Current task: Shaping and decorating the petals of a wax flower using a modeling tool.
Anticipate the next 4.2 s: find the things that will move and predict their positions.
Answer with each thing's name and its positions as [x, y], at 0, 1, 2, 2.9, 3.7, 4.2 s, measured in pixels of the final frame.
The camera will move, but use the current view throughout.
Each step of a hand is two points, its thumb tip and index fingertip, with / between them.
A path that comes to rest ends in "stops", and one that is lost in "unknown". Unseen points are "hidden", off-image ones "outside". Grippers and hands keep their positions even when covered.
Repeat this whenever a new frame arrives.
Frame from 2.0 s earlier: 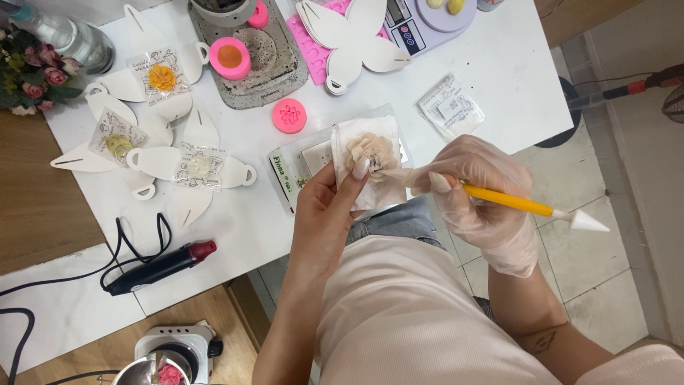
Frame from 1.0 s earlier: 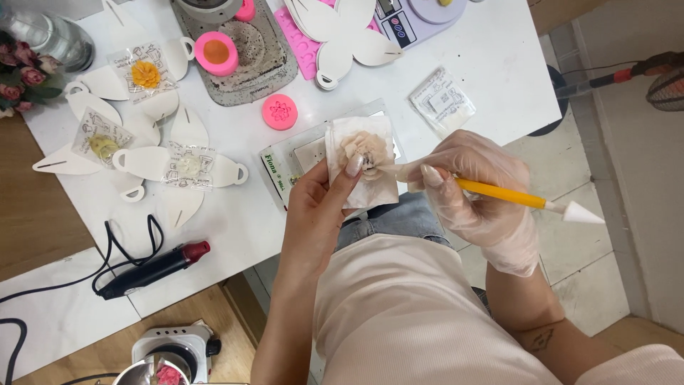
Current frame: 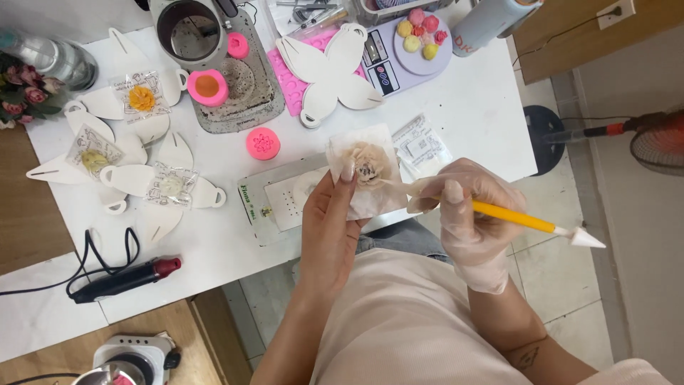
beige wax flower on white tissue: [366, 167] [385, 145] [390, 146] stops
yellow modeling tool with white tips: [492, 211] [510, 175] [504, 171] [509, 185] [512, 192] [506, 188]
left hand: [344, 174]/[362, 158] [371, 170]/[376, 144] [376, 168]/[387, 146] stops
right hand: [450, 179]/[435, 194] [480, 155]/[452, 170] [482, 153]/[456, 163] [466, 168]/[454, 171] [463, 174]/[459, 174] [459, 170]/[458, 171]

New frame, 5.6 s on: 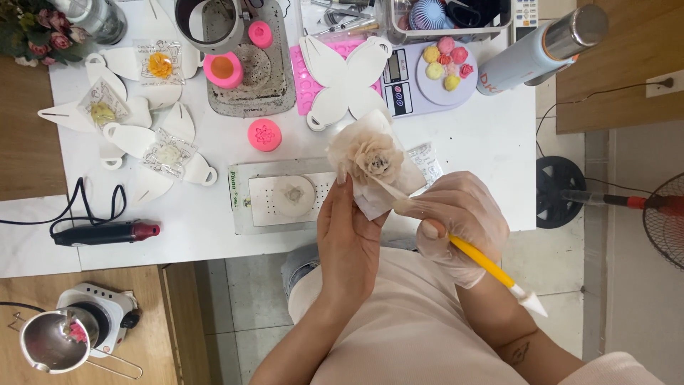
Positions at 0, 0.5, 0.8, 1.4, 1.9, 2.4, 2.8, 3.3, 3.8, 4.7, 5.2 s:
beige wax flower on white tissue: [374, 160] [372, 163] [394, 207] [386, 253] [385, 260] [388, 258] [387, 256] [389, 255] [390, 243] [388, 231] [390, 224]
yellow modeling tool with white tips: [462, 245] [465, 243] [540, 185] [507, 215] [497, 226] [500, 222] [505, 211] [509, 193] [527, 232] [499, 179] [506, 168]
left hand: [341, 184]/[361, 163] [341, 182]/[360, 161] [361, 195]/[382, 211] [389, 283]/[387, 261] [386, 290]/[388, 263] [388, 287]/[395, 261] [389, 285]/[392, 263] [391, 283]/[395, 262] [390, 273]/[399, 235] [393, 254]/[398, 226] [395, 250]/[398, 216]
right hand: [412, 217]/[419, 208] [419, 214]/[422, 211] [532, 167]/[500, 178] [461, 224]/[458, 233] [439, 233]/[446, 235] [444, 232]/[447, 239] [446, 214]/[447, 230] [455, 193]/[459, 224] [486, 232]/[474, 236] [456, 167]/[446, 197] [476, 148]/[453, 182]

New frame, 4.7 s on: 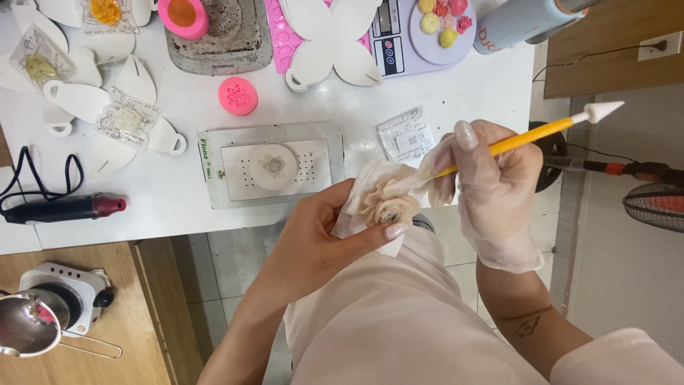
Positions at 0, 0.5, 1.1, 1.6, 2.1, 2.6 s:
beige wax flower on white tissue: [385, 203] [386, 195] [366, 163] [367, 178] stops
yellow modeling tool with white tips: [510, 143] [519, 130] [516, 158] [530, 241] [519, 263] [512, 239]
left hand: [391, 229]/[395, 197] [393, 224]/[395, 187] [326, 166]/[354, 151] [355, 182]/[367, 151] [363, 193]/[366, 159] [366, 191]/[367, 159]
right hand: [462, 130]/[448, 165] [487, 108]/[457, 148] [484, 128]/[458, 152] [514, 219]/[476, 206] [486, 220]/[472, 224] [471, 204]/[458, 200]

